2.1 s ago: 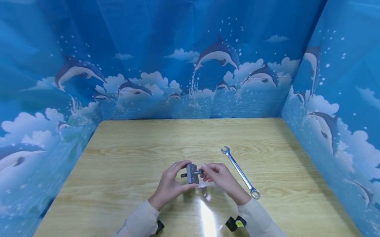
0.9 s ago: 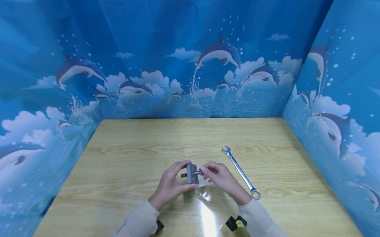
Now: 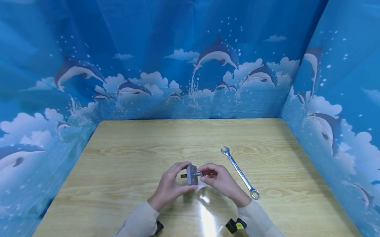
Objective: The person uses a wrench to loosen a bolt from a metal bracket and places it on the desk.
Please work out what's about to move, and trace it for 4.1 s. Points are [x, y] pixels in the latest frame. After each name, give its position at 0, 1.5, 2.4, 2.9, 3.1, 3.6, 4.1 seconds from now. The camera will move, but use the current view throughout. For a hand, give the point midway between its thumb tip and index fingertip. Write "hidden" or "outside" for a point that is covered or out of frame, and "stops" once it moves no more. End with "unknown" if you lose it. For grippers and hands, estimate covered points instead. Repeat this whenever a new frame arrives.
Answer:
right hand: [198, 175] [200, 168] [201, 167] [203, 166] [203, 170] [201, 171] [203, 168]

